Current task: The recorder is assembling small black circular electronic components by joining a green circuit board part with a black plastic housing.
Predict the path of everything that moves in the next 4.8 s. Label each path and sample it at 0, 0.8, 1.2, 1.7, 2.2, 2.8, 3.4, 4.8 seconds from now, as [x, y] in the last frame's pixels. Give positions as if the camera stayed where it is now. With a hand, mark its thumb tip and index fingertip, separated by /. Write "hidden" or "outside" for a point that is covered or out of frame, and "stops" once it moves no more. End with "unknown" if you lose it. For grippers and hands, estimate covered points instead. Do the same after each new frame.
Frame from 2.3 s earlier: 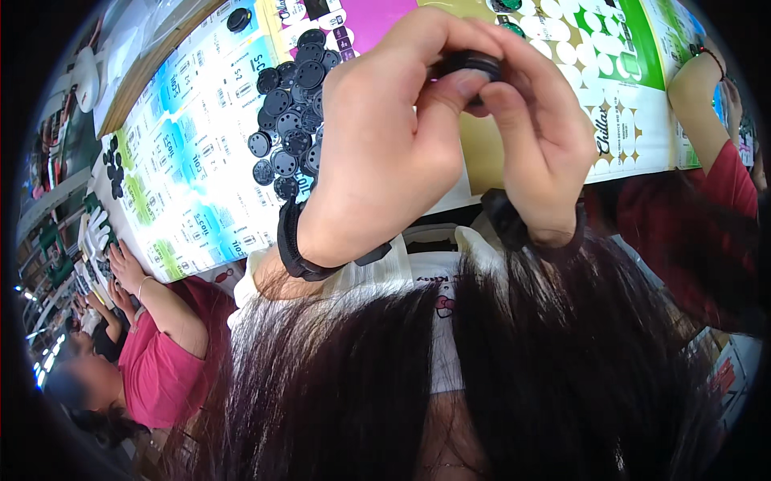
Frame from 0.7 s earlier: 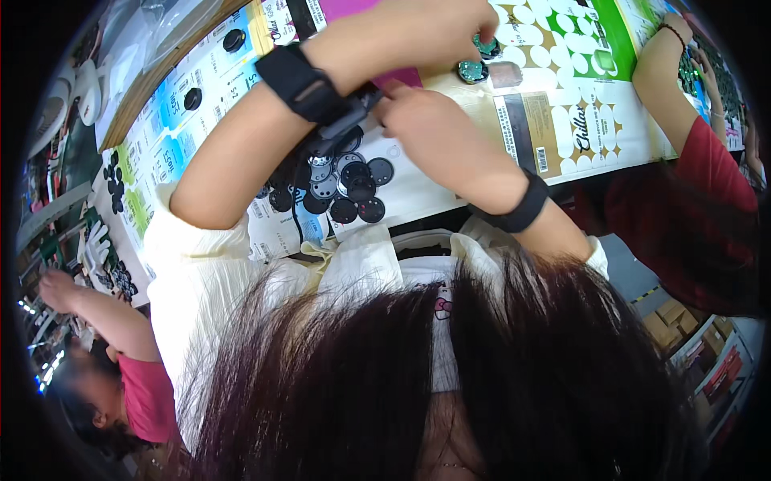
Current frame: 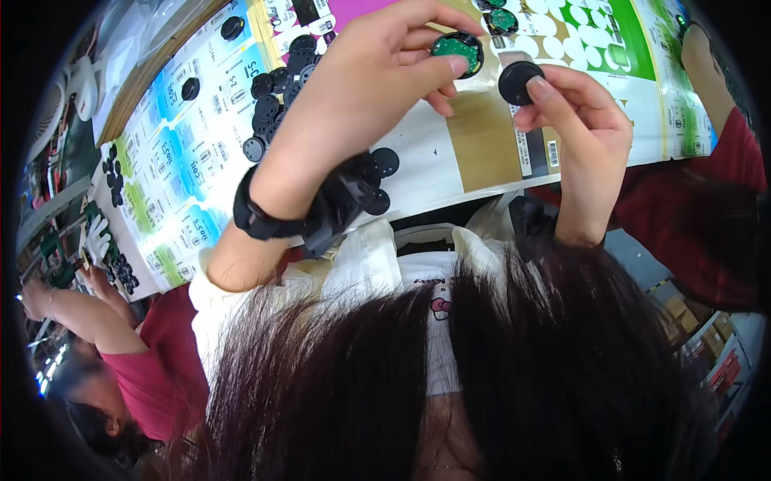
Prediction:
black housing with green circuit board: [458, 54] [440, 51] [473, 59] [457, 69] [441, 66] [462, 69] [481, 83] [452, 83]
black round plastic cover: [520, 83] [509, 77] [515, 80] [498, 76] [489, 70] [483, 84] [505, 95] [467, 94]
left hand: [472, 65]/[479, 38] [475, 67]/[465, 39] [479, 59]/[507, 71] [473, 76]/[495, 62] [448, 15]/[484, 18] [443, 56]/[474, 43] [467, 104]/[484, 50] [446, 95]/[461, 68]
right hand: [533, 88]/[529, 67] [527, 83]/[531, 43] [497, 102]/[530, 26] [496, 107]/[481, 32] [478, 104]/[480, 31] [481, 116]/[479, 44] [497, 137]/[501, 51] [465, 111]/[470, 50]

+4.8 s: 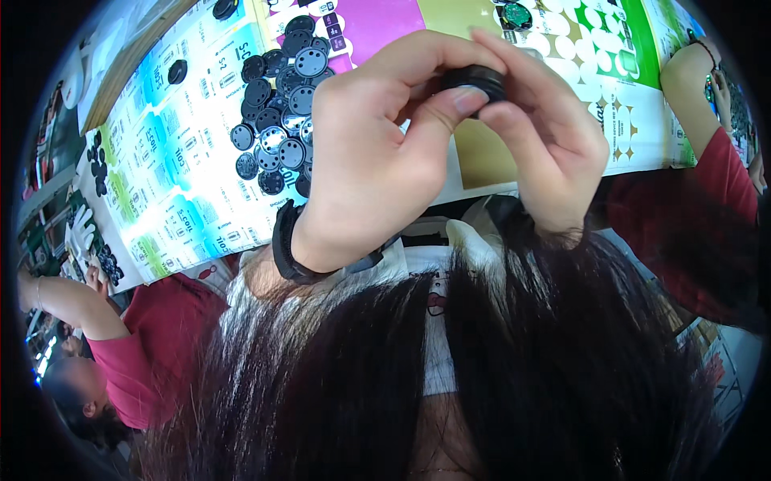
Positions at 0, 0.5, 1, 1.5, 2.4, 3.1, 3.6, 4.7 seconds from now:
black housing with green circuit board: [472, 79] [178, 91] [163, 105] [150, 118] stops
black housing with green circuit board: hidden outside outside outside outside outside outside [111, 30]
black round plastic cover: hidden hidden hidden [331, 52] outside outside outside [292, 28]
left hand: [457, 89]/[475, 61] [178, 91]/[188, 68] [167, 112]/[162, 87] outside outside outside outside [269, 40]/[293, 1]
right hand: [475, 107]/[487, 43] [495, 31]/outside [364, 42]/outside [344, 53]/[336, 35] [413, 22]/outside [411, 40]/outside unknown

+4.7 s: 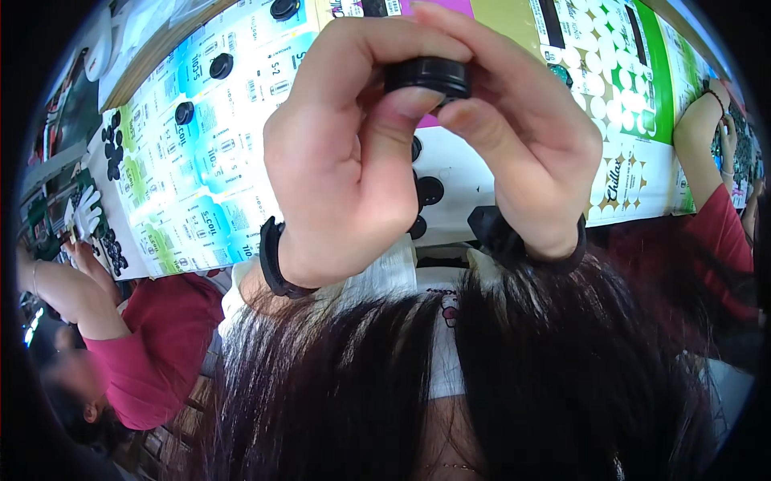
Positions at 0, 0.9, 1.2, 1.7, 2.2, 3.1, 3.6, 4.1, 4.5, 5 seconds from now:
black housing with green circuit board: [428, 73] [239, 69] [247, 74] stops
black housing with green circuit board: hidden [434, 48] [434, 48] [454, 51] [509, 93] [537, 111] [542, 112] [503, 100] [412, 105] hidden
black round plastic cover: [429, 190] [429, 189] [435, 191] [535, 112] [538, 102] [544, 121] [546, 120] [515, 107] [416, 107] hidden
left hand: [397, 86]/[424, 50] [242, 85]/[251, 52] [404, 42]/[410, 16] [452, 57]/[465, 43] [503, 103]/[503, 71] [497, 118]/[514, 88] [499, 120]/[522, 91] [491, 108]/[510, 75] [416, 90]/[435, 65] [250, 104]/[252, 73]
right hand: [432, 117]/[439, 25] [438, 196]/[426, 169] [444, 193]/[442, 179] [547, 115]/[549, 96] [545, 121]/[560, 73] [523, 153]/[564, 82] [523, 151]/[568, 79] [505, 109]/[531, 46] [442, 138]/[446, 74] [433, 209]/[418, 195]

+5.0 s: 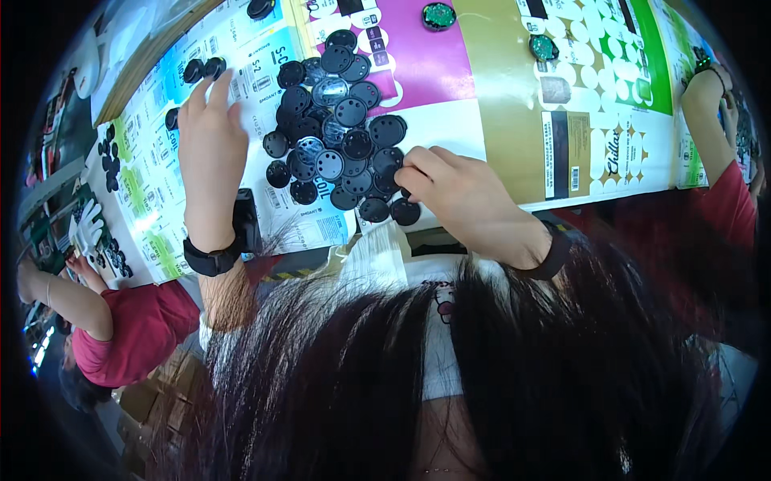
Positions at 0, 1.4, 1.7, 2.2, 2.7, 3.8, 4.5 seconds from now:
black housing with green circuit board: [438, 16] [502, 77] [500, 81] [531, 102] [533, 106] [339, 46] [244, 53]
black round plastic cover: [406, 189] [531, 88] [526, 91] [531, 113] [526, 115] hidden hidden
black round plastic cover: hidden hidden hidden [440, 148] [440, 148] [440, 148] [516, 113]
left hand: [238, 101]/[238, 71] [505, 86]/[504, 44] [500, 86]/[498, 49] [495, 105]/[503, 46] [496, 103]/[511, 54] [329, 49]/[348, 23] [530, 40]/[533, 16]
right hand: [428, 195]/[410, 181] [533, 108]/[541, 59] [520, 117]/[537, 58] [495, 151]/[518, 64] [495, 152]/[520, 66] [434, 129]/[428, 80] [515, 119]/[512, 95]

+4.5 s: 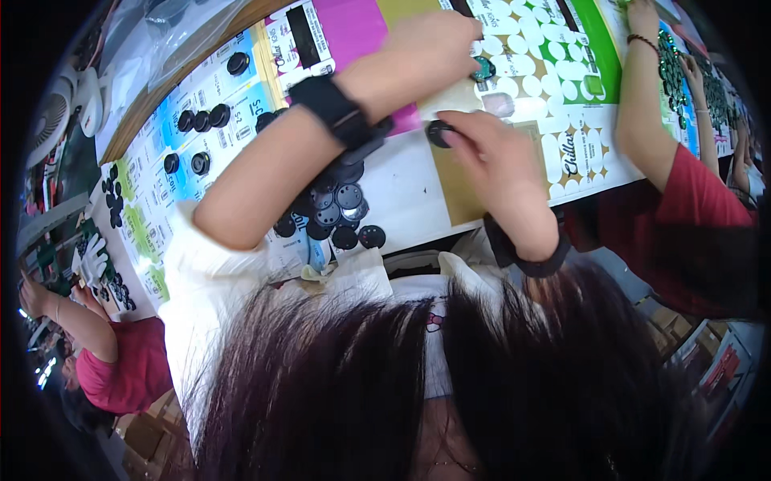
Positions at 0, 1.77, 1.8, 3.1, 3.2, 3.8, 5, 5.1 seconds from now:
assembled black round component: [239, 64] [239, 64] [239, 64] [239, 64] [239, 64] [239, 64] [136, 195] [140, 197]
black housing with green circuit board: [482, 69] [451, 103] [455, 104] [433, 122] [426, 122] hidden hidden hidden
black round plastic cover: [441, 133] [475, 109] [481, 112] [434, 134] [428, 133] hidden hidden hidden
left hand: [468, 65]/[469, 42] [438, 101]/[459, 71] [438, 104]/[457, 70] [423, 127]/[441, 100] [417, 127]/[435, 101] [206, 188]/[178, 174] [171, 203]/[140, 197] [164, 211]/[130, 206]
right hand: [456, 139]/[450, 119] [474, 140]/[491, 75] [475, 145]/[494, 77] [445, 136]/[447, 88] [438, 136]/[439, 89] [413, 222]/[393, 197] [182, 195]/[138, 193] [173, 182]/[130, 179]

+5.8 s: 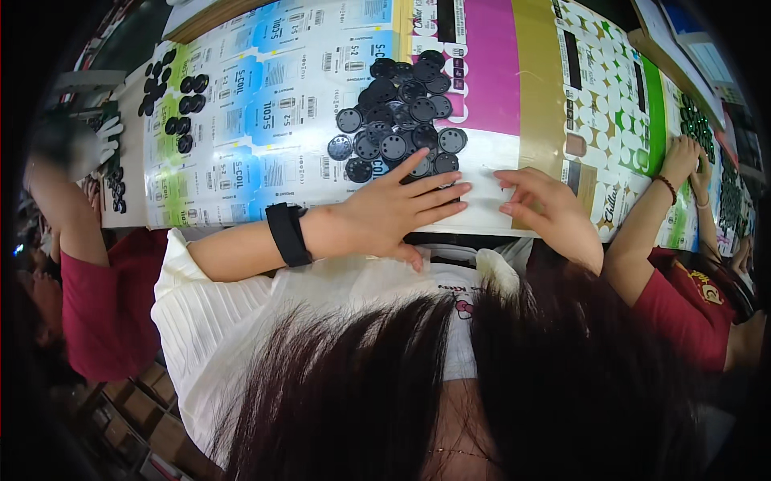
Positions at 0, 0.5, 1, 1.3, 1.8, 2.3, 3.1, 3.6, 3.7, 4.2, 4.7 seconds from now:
black housing with green circuit board: hidden hidden hidden hidden hidden hidden [474, 44] [474, 44] [474, 44] [473, 43] [462, 31]
black round plastic cover: [453, 139] [453, 139] [453, 139] [453, 139] [453, 139] [453, 139] [453, 139] [453, 139] [453, 139] [474, 125] [472, 125]
pile of black plastic covers: [398, 120] [421, 119] [427, 143] [424, 130] stops
left hand: [419, 265]/[466, 203] [414, 161]/[420, 74] [413, 168]/[424, 88] [348, 76]/[349, 23] [304, 55]/[302, 28] [308, 59]/[308, 36] [321, 61]/[324, 39] [384, 105]/[388, 77] [388, 107]/[394, 76] [476, 46]/[481, 32] [471, 45]/[473, 34]
right hand: [508, 208]/[501, 180] [485, 102]/[472, 64] [439, 101]/[435, 80] [628, 198]/[651, 151] [645, 180]/[654, 146] [600, 89]/[597, 73] [569, 99]/[586, 55] [508, 98]/[498, 52] [495, 126]/[490, 89] [477, 136]/[472, 114] [481, 139]/[476, 122]

